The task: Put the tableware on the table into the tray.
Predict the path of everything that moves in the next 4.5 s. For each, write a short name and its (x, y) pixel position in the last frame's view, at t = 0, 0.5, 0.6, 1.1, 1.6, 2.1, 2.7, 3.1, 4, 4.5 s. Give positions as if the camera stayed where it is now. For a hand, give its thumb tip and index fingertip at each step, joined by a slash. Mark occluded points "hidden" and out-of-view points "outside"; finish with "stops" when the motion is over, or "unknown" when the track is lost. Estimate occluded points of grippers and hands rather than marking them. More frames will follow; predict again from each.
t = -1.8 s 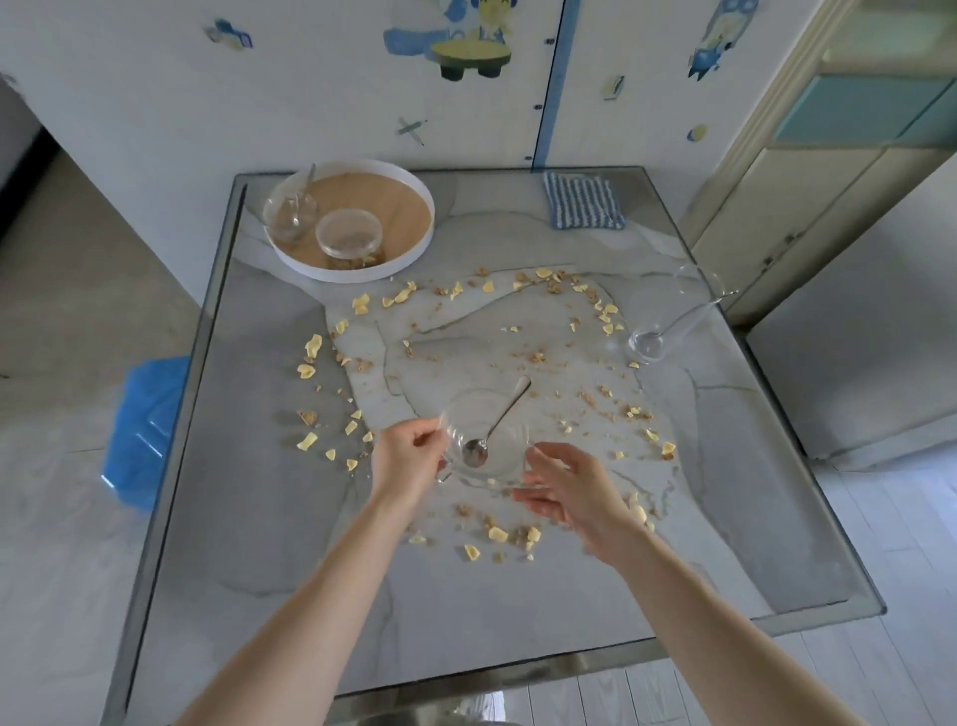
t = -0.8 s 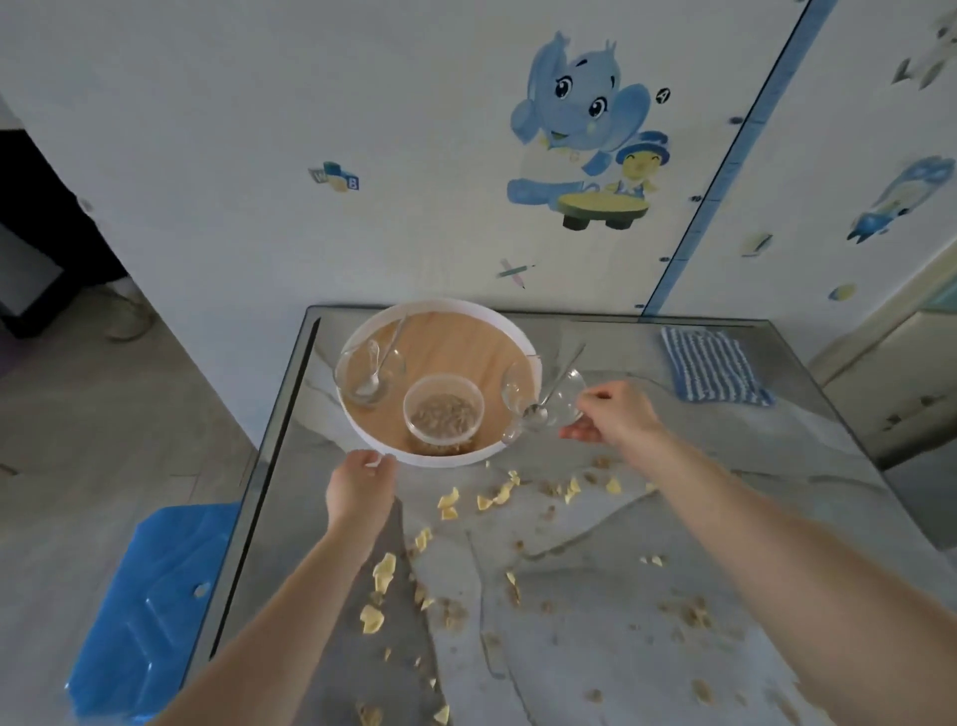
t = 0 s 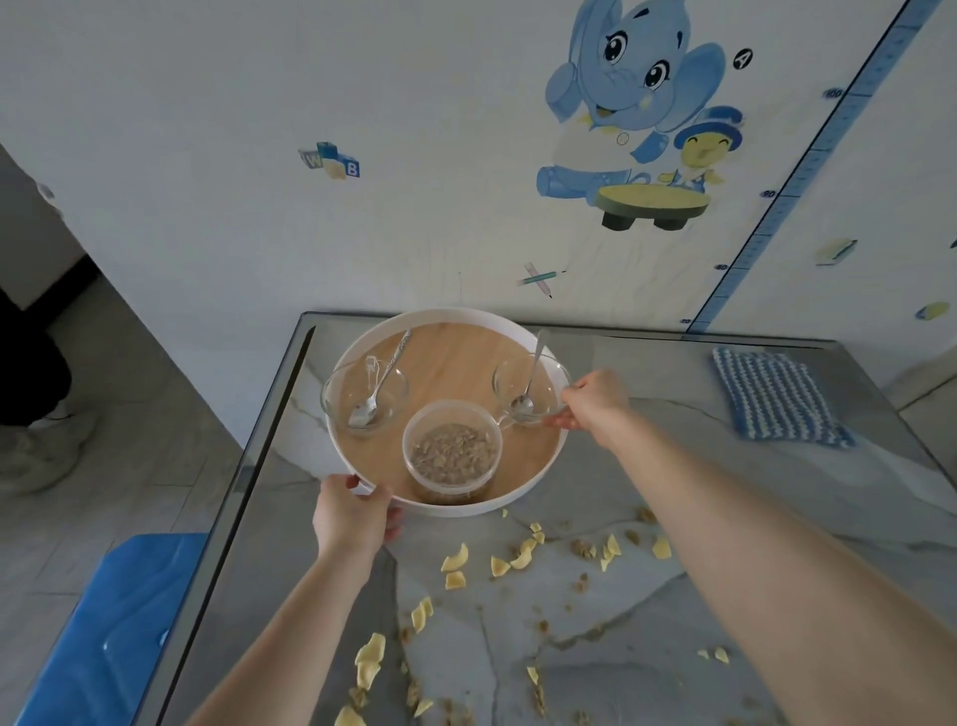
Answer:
tall clear glass: outside outside outside outside outside outside (662, 565) (464, 494) (456, 297) (450, 323)
long metal fork: outside outside outside outside outside outside (712, 603) (470, 524) (470, 292) (451, 319)
left hand: (385, 481)/(361, 473) (380, 479)/(357, 471) (391, 474)/(377, 463) (787, 627)/(746, 558) outside outside (660, 658)/(629, 549) (455, 567)/(434, 466) (378, 479)/(363, 474) (375, 480)/(365, 467)
right hand: (565, 392)/(562, 400) (588, 408)/(583, 407) (617, 415)/(606, 423) outside outside outside (707, 666)/(717, 529) (444, 554)/(486, 421) (441, 288)/(470, 267) (429, 309)/(472, 281)

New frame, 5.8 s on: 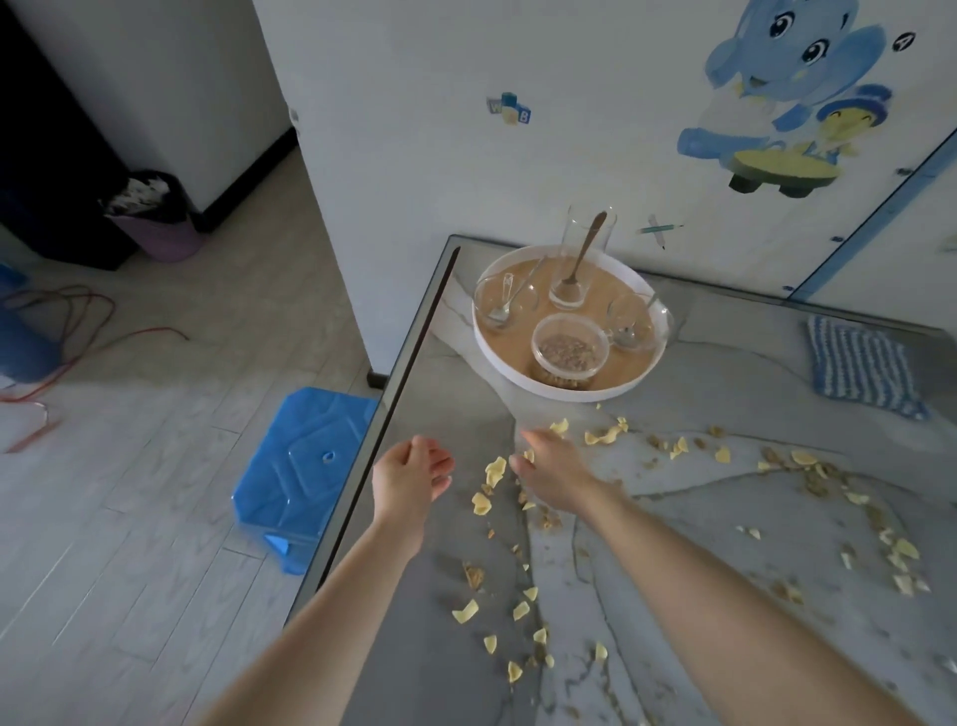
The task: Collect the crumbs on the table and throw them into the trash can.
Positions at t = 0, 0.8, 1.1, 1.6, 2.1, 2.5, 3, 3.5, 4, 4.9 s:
handful of yellow crumbs and shells: (490, 482) (518, 486) (481, 494) (473, 489) (491, 478) (501, 490) (520, 511) (435, 526) (394, 541) (480, 635)
left hand: (419, 438)/(440, 444) (430, 467)/(452, 476) (460, 460)/(503, 466) (462, 455)/(488, 459) (477, 444)/(507, 447) (488, 451)/(517, 456) (517, 474)/(542, 469) (424, 490)/(446, 490) (381, 502)/(401, 504) (479, 585)/(513, 586)
right hand: (515, 453)/(523, 442) (502, 489)/(500, 482) (469, 481)/(461, 465) (604, 439)/(606, 438) (531, 440)/(544, 410) (549, 430)/(553, 432) (522, 468)/(512, 466) (521, 471)/(521, 458) (435, 622)/(432, 585) (467, 600)/(461, 598)

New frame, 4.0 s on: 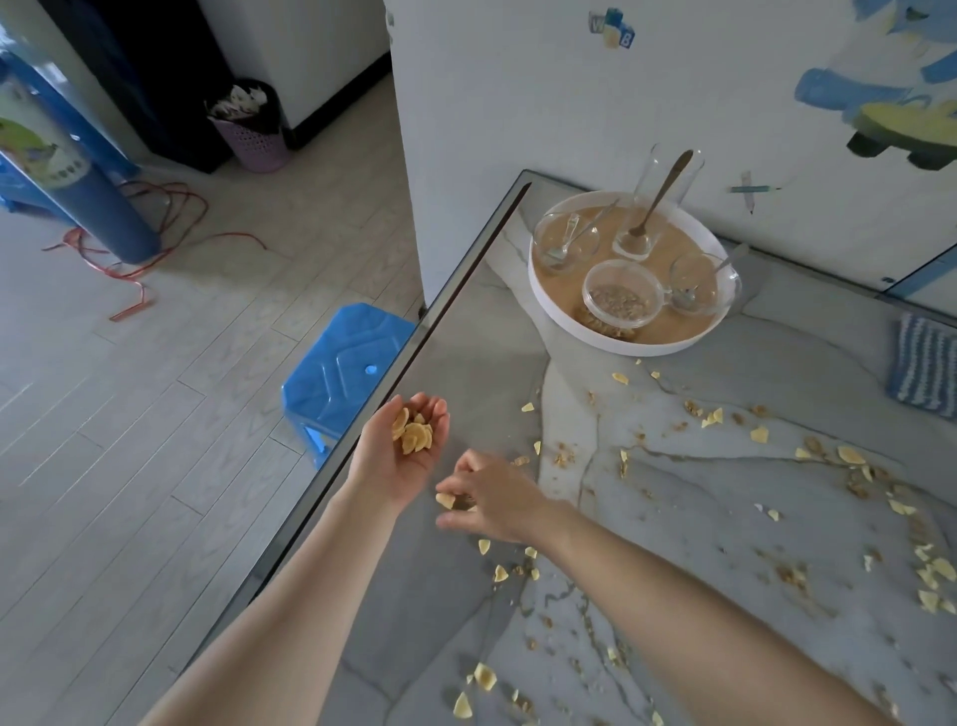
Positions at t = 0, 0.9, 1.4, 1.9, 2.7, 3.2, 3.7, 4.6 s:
handful of yellow crumbs and shells: (413, 433) (475, 530) (417, 514) (393, 520) (424, 556) (413, 593) (414, 660) (501, 717)
left hand: (407, 396)/(425, 398) (483, 487)/(514, 494) (420, 470)/(443, 484) (396, 477)/(418, 491) (434, 516)/(453, 531) (427, 553)/(439, 569) (422, 612)/(432, 631) (502, 666)/(527, 695)
right hand: (437, 514)/(441, 486) (468, 491)/(464, 490) (531, 542)/(536, 548) (469, 557)/(465, 546) (513, 542)/(505, 536) (453, 713)/(467, 644) (495, 702)/(492, 694) outside/(603, 714)

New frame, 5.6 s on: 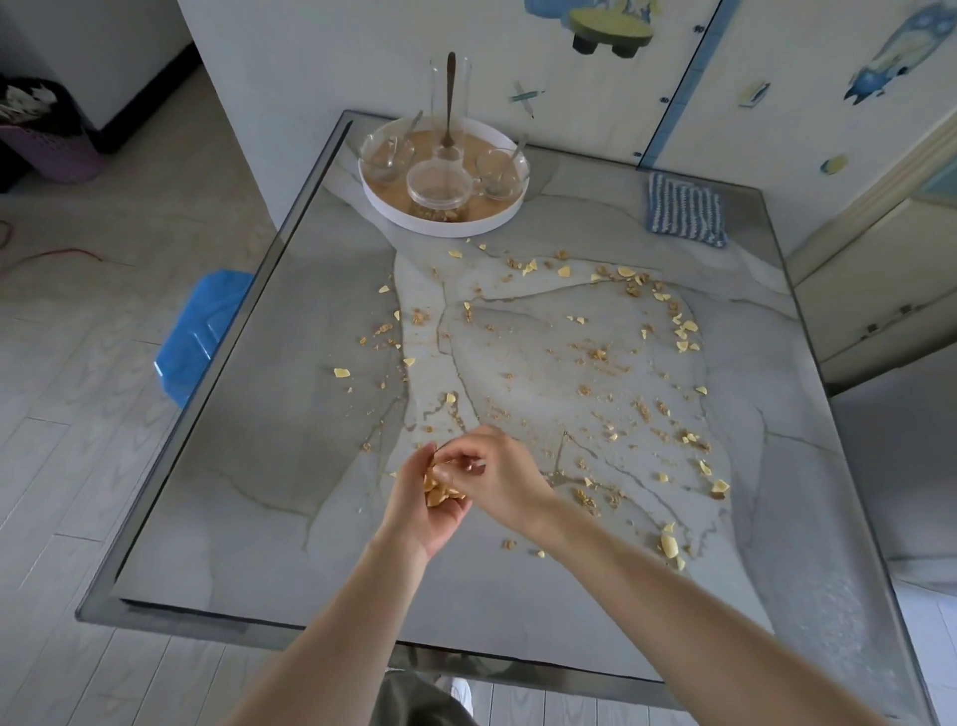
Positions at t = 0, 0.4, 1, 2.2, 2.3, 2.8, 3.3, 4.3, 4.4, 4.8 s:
handful of yellow crumbs and shells: (441, 485) (370, 447) (344, 442) (284, 411) (288, 409) (417, 366) (788, 446) outside outside (884, 611)
left hand: (442, 444)/(461, 445) (371, 417)/(386, 416) (343, 409)/(357, 411) (286, 381)/(296, 379) (288, 380)/(299, 378) (415, 337)/(435, 334) (765, 410)/(839, 415) outside outside (898, 567)/(866, 585)
right hand: (438, 464)/(432, 450) (467, 390)/(457, 385) (436, 493)/(429, 485) (342, 370)/(346, 366) (341, 362)/(347, 361) (430, 330)/(430, 325) (811, 408)/(797, 407) outside outside (889, 569)/(862, 582)

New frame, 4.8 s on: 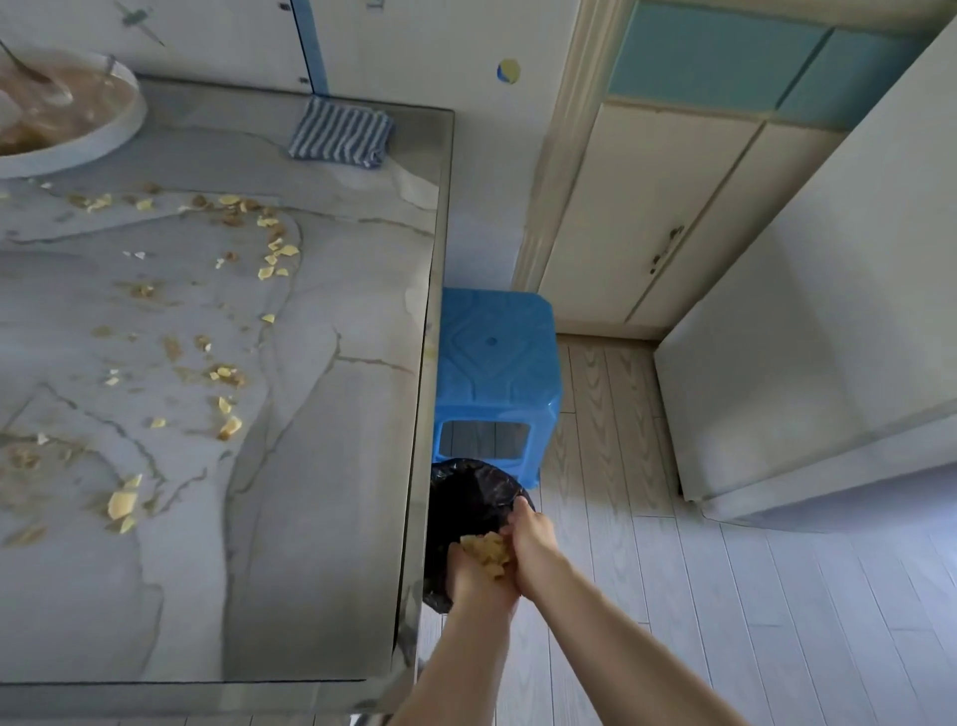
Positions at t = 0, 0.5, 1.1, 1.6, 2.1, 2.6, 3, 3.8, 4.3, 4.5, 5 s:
handful of yellow crumbs and shells: (124, 503) (124, 503) (124, 503) (124, 503) (124, 503) (127, 493) (83, 450) (75, 479) (19, 479) outside outside
left hand: (475, 497)/(486, 525) (469, 511)/(473, 520) (413, 475)/(441, 475) (162, 480)/(232, 461) outside outside/(26, 483) (14, 479)/(90, 464) (80, 445)/(108, 435) (14, 442)/(28, 431) outside outside
right hand: (511, 503)/(488, 522) (523, 469)/(502, 483) (478, 441)/(471, 464) (287, 412)/(267, 422) (104, 514)/(124, 468) (119, 491)/(115, 488) (27, 462)/(60, 453) (217, 419)/(221, 415) outside (3, 439)/(15, 442) outside

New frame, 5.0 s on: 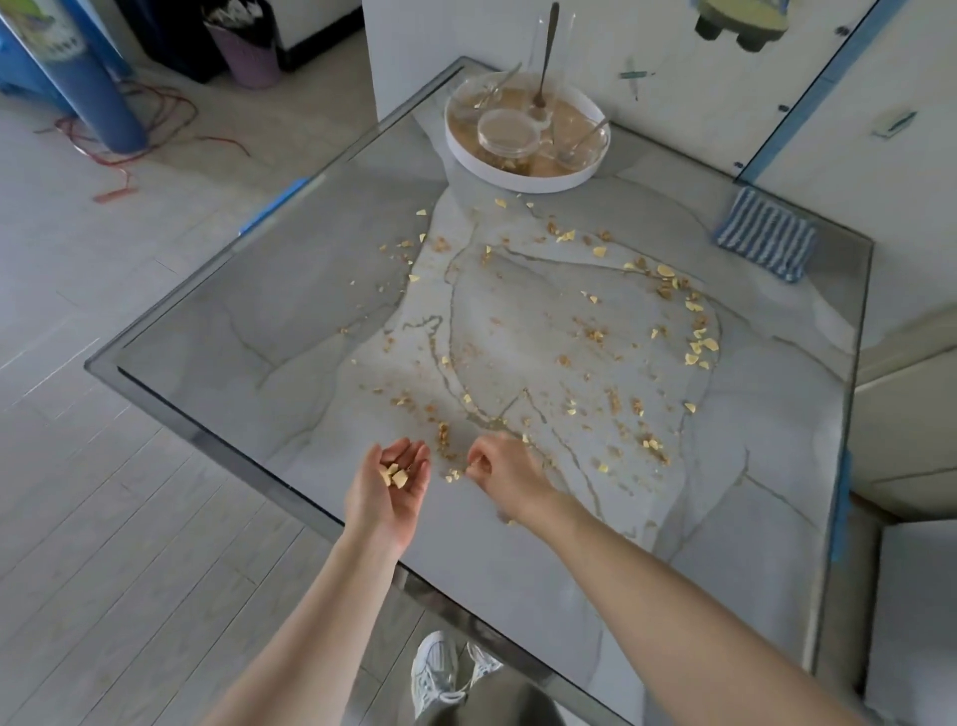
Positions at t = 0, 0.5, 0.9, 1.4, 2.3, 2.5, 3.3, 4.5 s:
handful of yellow crumbs and shells: (393, 475) (533, 447) (554, 427) (635, 409) (635, 351) (626, 342) (640, 315) (639, 303)
left hand: (383, 443)/(409, 445) (530, 416)/(556, 420) (547, 398)/(577, 402) (637, 383)/(666, 389) (642, 330)/(666, 334) (633, 323)/(655, 326) (638, 297)/(662, 298) (640, 283)/(658, 282)
right hand: (471, 460)/(470, 459) (630, 423)/(626, 421) (652, 440)/(643, 445) (685, 385)/(677, 381) (693, 347)/(708, 330) (680, 353)/(686, 341) (706, 274)/(707, 270) (707, 299)/(703, 298)

